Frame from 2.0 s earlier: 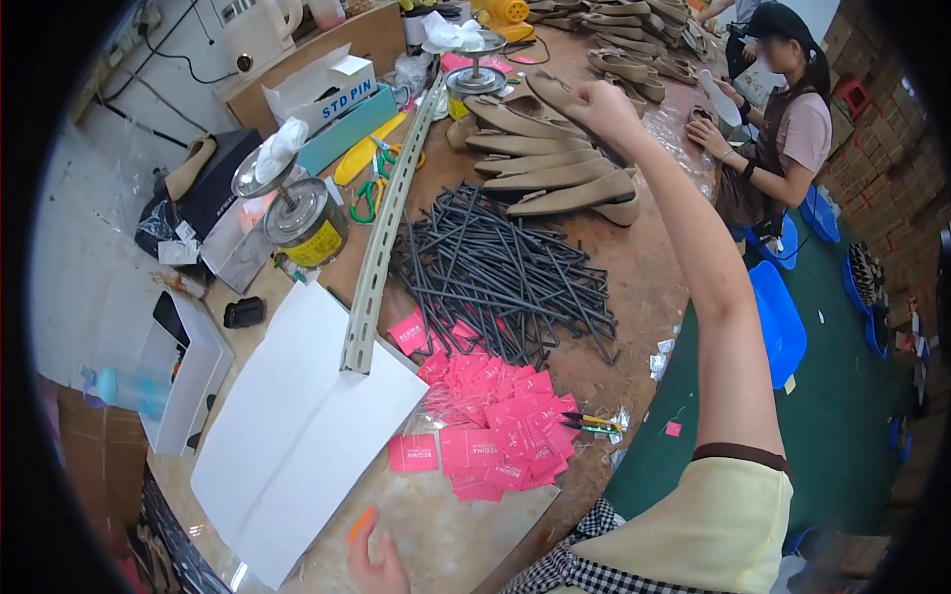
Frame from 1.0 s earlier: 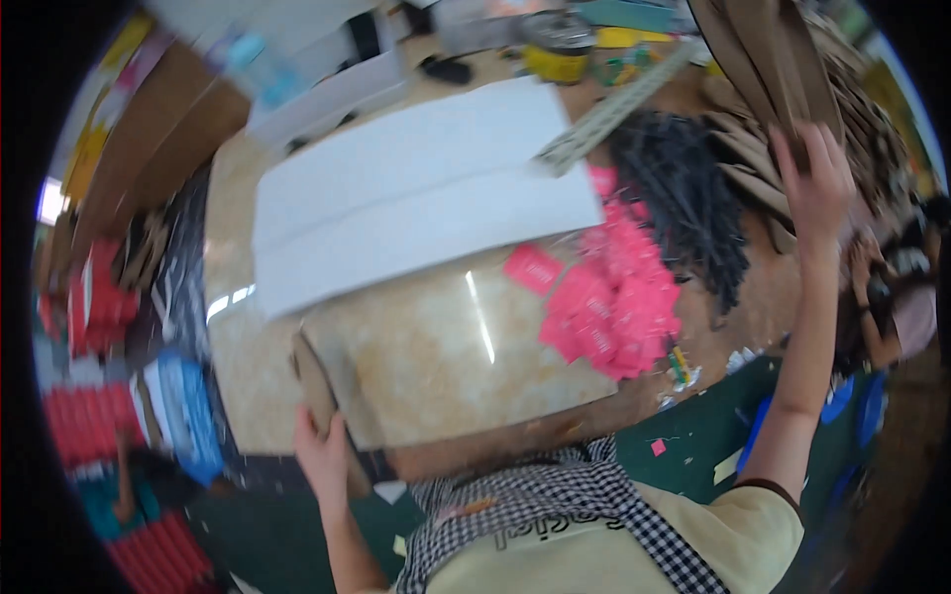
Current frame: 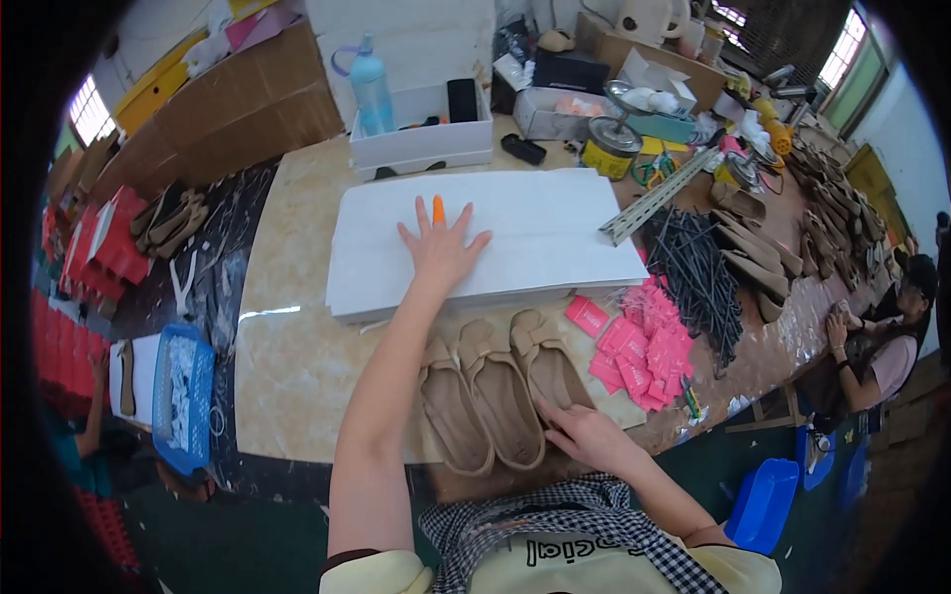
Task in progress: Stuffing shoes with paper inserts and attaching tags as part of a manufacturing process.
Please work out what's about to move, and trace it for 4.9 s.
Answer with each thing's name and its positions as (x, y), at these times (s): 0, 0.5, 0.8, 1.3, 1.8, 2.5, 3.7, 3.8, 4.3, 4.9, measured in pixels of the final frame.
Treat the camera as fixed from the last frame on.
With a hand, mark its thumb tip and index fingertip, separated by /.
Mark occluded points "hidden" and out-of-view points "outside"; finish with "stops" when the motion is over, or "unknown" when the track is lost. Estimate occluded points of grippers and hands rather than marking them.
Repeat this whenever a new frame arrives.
tan flat shoe with bow: (501, 394) (501, 394) (501, 394) (501, 394) (501, 394) (501, 394) (491, 367) stops
white tissue paper sheet: (483, 238) (555, 352) (511, 395) (513, 375) (537, 353) hidden hidden hidden hidden (546, 348)
white tissue paper sheet: hidden (499, 245) (499, 245) (499, 245) (499, 245) (573, 352) (489, 365) stops
white tissue paper sheet: hidden hidden hidden hidden hidden (492, 244) (492, 244) (492, 244) (516, 260) (489, 236)
left hand: (482, 244)/(474, 208) (586, 451)/(600, 432) (555, 406)/(558, 378) (582, 460)/(567, 456) (591, 448)/(572, 444) (605, 460)/(604, 449) (536, 391)/(522, 377) (525, 361)/(513, 343) (529, 290)/(538, 271) (444, 213)/(432, 193)
right hand: (555, 429)/(549, 394) (576, 364)/(543, 362) (567, 398)/(567, 350) (533, 374)/(525, 358) (542, 344)/(551, 307) (597, 371)/(572, 351) (508, 359)/(505, 323) (515, 363)/(512, 327) (607, 367)/(608, 327) (581, 387)/(586, 338)

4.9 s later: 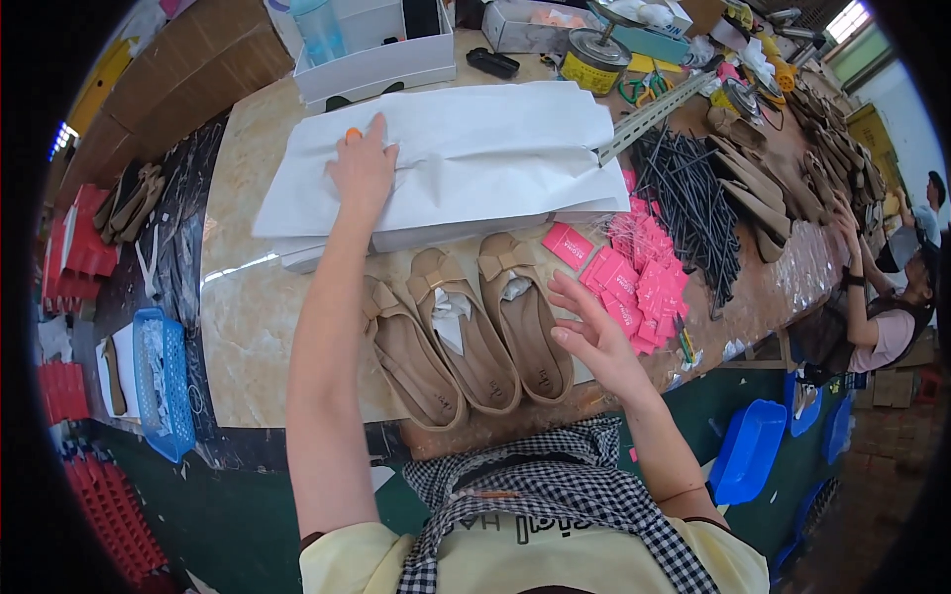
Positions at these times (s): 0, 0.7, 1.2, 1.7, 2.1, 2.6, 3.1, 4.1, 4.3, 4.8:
tan flat shoe with bow: (412, 361) (412, 361) (412, 361) (389, 344) (405, 358) (436, 336) (432, 299) (395, 295) (389, 330) (320, 375)
tan flat shoe with bow: (465, 333) (465, 333) (465, 333) (465, 333) (465, 333) (465, 333) (465, 333) (465, 333) (465, 333) (500, 333)
white tissue paper sheet: (446, 160) (434, 156) (488, 376) (406, 358) (377, 331) (413, 304) (415, 255) (388, 263) hidden hidden
black plastic shoe stick: hidden hidden hidden hidden hidden hidden (711, 227) (409, 307) (391, 346) (313, 387)
left hand: (392, 141)/(378, 121) (379, 149)/(366, 133) (459, 352)/(460, 333) (480, 416)/(467, 411) (473, 406)/(458, 397) (421, 382)/(421, 342) (377, 332)/(433, 311) (382, 370)/(418, 324) (357, 353)/(389, 327) (428, 350)/(407, 322)
right hand: (555, 333)/(560, 274) (531, 355)/(530, 285) (481, 352)/(464, 309) (419, 349)/(394, 339) (383, 324)/(364, 278) (584, 280)/(587, 234) (691, 268)/(699, 245) (447, 345)/(443, 304) (471, 366)/(454, 330) (702, 229)/(702, 212)

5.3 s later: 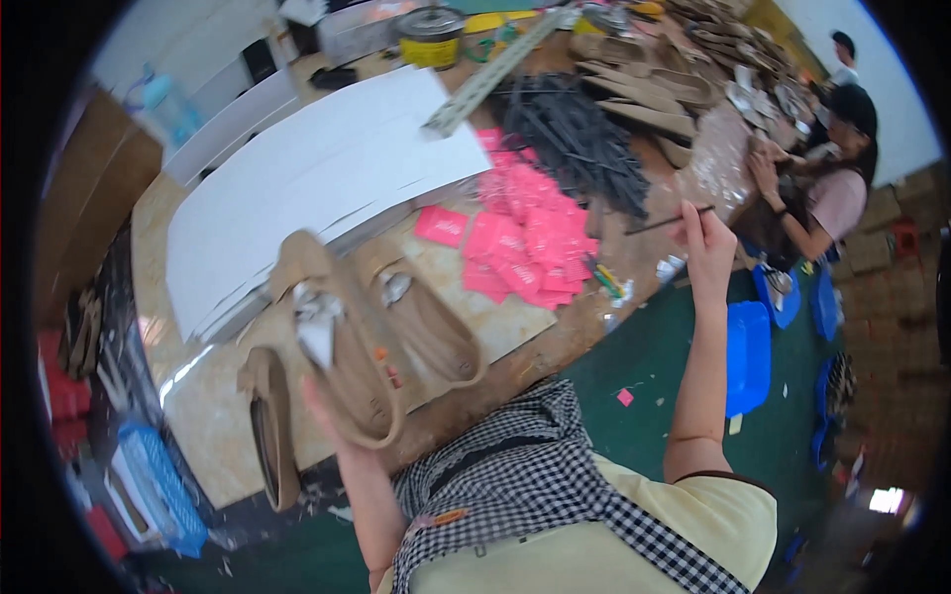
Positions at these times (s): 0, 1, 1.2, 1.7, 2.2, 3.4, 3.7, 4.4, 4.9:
tan flat shoe with bow: (270, 426) (270, 426) (270, 426) (270, 426) (270, 426) (270, 426) (270, 426) (204, 432) hidden
tan flat shoe with bow: (337, 342) (256, 381) (281, 356) (324, 337) (331, 357) (312, 393) (312, 393) (236, 398) hidden
tan flat shoe with bow: (421, 315) (421, 315) (421, 315) (421, 315) (421, 315) (356, 339) (350, 336) (255, 422) hidden
white tissue paper sheet: (395, 287) (395, 287) (395, 287) (395, 287) (395, 287) (332, 305) hidden hidden hidden
white tissue paper sheet: (315, 322) (260, 342) (249, 346) (304, 331) (314, 340) (305, 365) hidden hidden hidden
black plastic shoe stick: (669, 221) (515, 285) (470, 294) (357, 319) (340, 374) (308, 399) (308, 399) hidden hidden
left hand: (293, 379)/(354, 339) (263, 392)/(258, 336) (273, 388)/(306, 336) (323, 377)/(330, 345) (322, 379)/(339, 364) (338, 374)/(364, 343) (364, 370)/(383, 350) (242, 439)/(231, 417) (284, 208)/(282, 159)
right hand: (682, 210)/(677, 208) (490, 311)/(488, 300) (467, 338)/(454, 302) (370, 379)/(355, 348) (392, 384)/(377, 351) (398, 360)/(389, 335) (382, 373)/(368, 345) (427, 343)/(416, 341) (417, 341)/(402, 332)

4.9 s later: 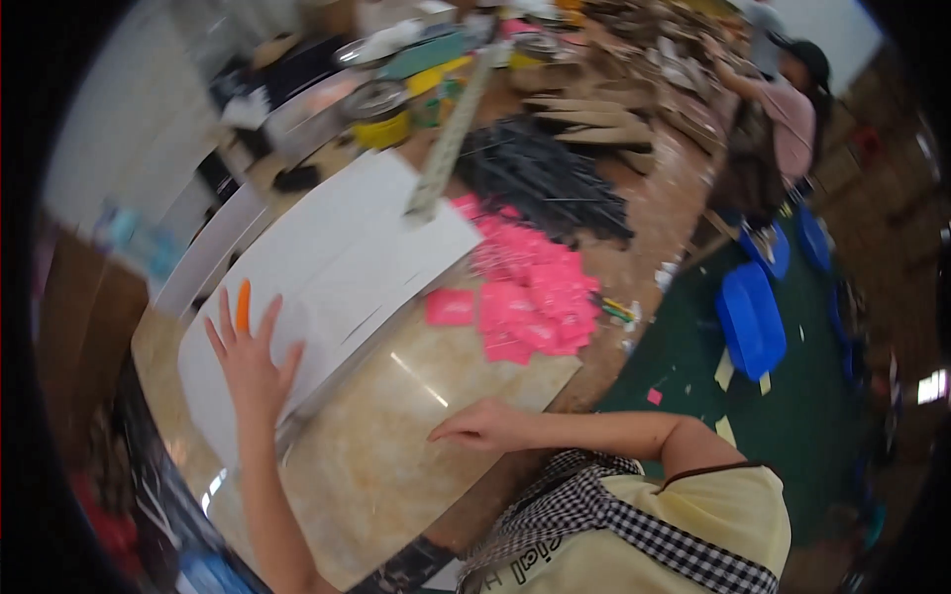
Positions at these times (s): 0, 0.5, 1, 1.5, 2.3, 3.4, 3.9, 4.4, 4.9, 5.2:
tan flat shoe with bow: (594, 137) (603, 150) (553, 197) (379, 490) (369, 515) stops
tan flat shoe with bow: (587, 119) (588, 129) (566, 150) (397, 435) (445, 473) (427, 497) stops
tan flat shoe with bow: (574, 105) (578, 113) (577, 110) (539, 225) (481, 388) (477, 397) (420, 383) (474, 395) (455, 410) (441, 495)
white tissue paper sheet: (319, 290) (314, 297) (313, 285) (313, 285) (317, 295) (295, 305) (528, 432) (518, 338) (455, 397) (438, 401)
left hand: (290, 343)/(272, 296) (364, 317)/(340, 270) (557, 352)/(487, 297) (368, 504)/(347, 497) (347, 362)/(339, 347) (212, 354)/(216, 363) (551, 469)/(548, 451) (568, 414)/(547, 395) (550, 440)/(533, 437) (386, 334)/(345, 308)
right hand: (457, 431)/(441, 427) (627, 167)/(606, 108) (574, 250)/(609, 167) (438, 481)/(422, 460) (497, 496)/(472, 483) (399, 371)/(363, 341) (505, 419)/(470, 413) (522, 328)/(503, 310) (462, 360)/(440, 330) (480, 368)/(457, 324)

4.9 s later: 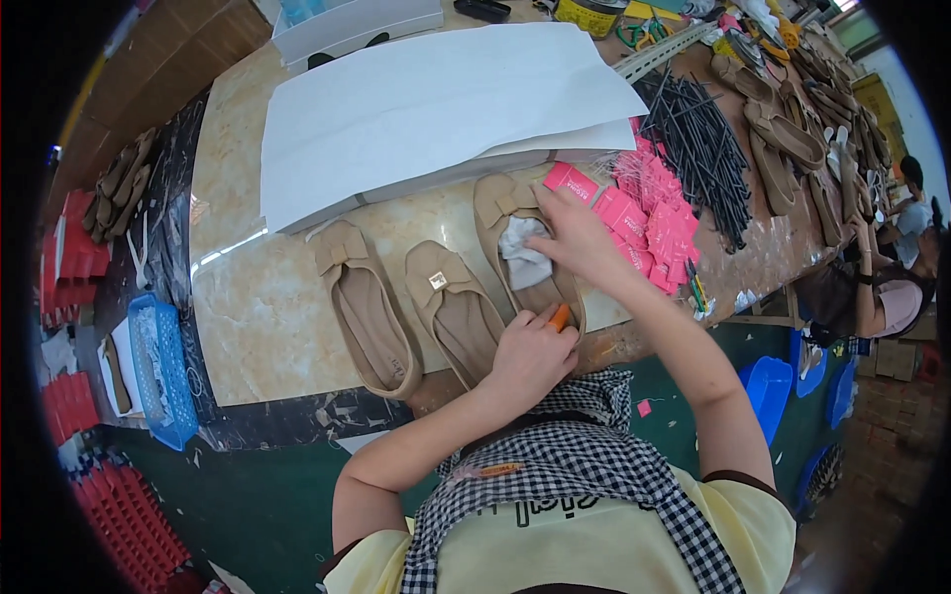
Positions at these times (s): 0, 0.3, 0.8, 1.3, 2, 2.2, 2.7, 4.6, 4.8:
tan flat shoe with bow: (367, 312) (367, 312) (367, 312) (367, 312) (367, 312) (367, 312) (367, 312) (386, 296) (419, 291)
tan flat shoe with bow: (456, 312) (456, 312) (456, 312) (456, 312) (468, 316) (468, 318) (465, 279) (483, 267) (483, 267)
white tissue paper sheet: (525, 251) (523, 231) stops
white tissue paper sheet: (446, 116) (446, 116) (580, 281) (489, 271) (452, 293) (464, 243) stops
white tissue paper sheet: hidden hidden (438, 106) (438, 106) (438, 106) (438, 106) (438, 106) (374, 290) (384, 259)
left hand: (574, 354)/(561, 342) (497, 157)/(471, 115) (574, 394)/(587, 387) (478, 329)/(476, 303) (547, 403)/(529, 390) (513, 406)/(497, 383) (370, 324)/(334, 290) (483, 360)/(468, 356) (476, 353)/(462, 354)
right hand: (540, 231)/(537, 194) (557, 245)/(561, 193) (570, 261)/(532, 243) (496, 280)/(485, 229) (459, 275)/(446, 226) (482, 300)/(464, 243) (515, 376)/(517, 336) (395, 287)/(384, 257) (391, 254)/(388, 215)

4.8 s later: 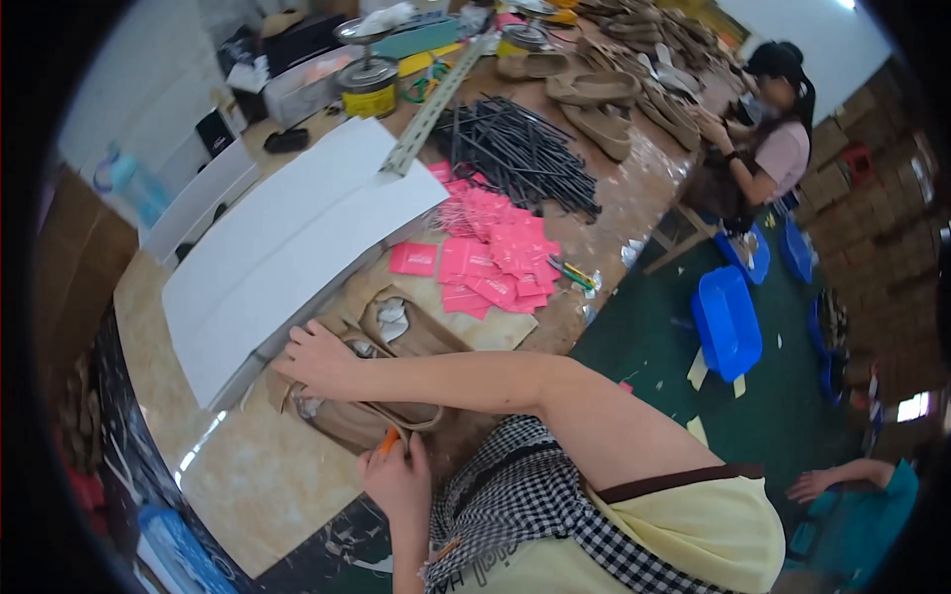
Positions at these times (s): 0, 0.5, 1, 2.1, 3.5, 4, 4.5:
tan flat shoe with bow: (339, 416) (325, 443) (299, 376) (313, 401) (269, 491) stops
tan flat shoe with bow: (379, 364) (379, 364) (379, 364) (379, 364) (310, 401) (312, 452) (302, 457)
tan flat shoe with bow: (412, 330) (412, 330) (412, 330) (412, 330) (412, 330) (412, 330) (368, 379)
white tissue paper sheet: (392, 318) (392, 318) (392, 318) (392, 318) (392, 318) (392, 318) (347, 351)
white tissue paper sheet: (361, 349) (361, 349) (361, 349) (361, 349) (277, 379) hidden hidden
white tissue paper sheet: (309, 402) (293, 419) (274, 350) hidden hidden hidden hidden
black plastic shoe stick: hidden hidden (467, 214) (320, 413) (270, 506) stops
black plastic shoe stick: hidden hidden hidden hidden (302, 384) (317, 465) (298, 466)
left hand: (414, 441)/(404, 447) (321, 472)/(308, 454) (283, 435)/(317, 386) (308, 451)/(327, 409) (310, 442)/(329, 402) (287, 471)/(266, 461) (351, 401)/(361, 376)
right hand: (306, 397)/(285, 367) (564, 170)/(566, 163) (472, 234)/(462, 198) (363, 434)/(332, 407) (346, 408)/(324, 379) (497, 224)/(490, 217) (556, 199)/(558, 199)

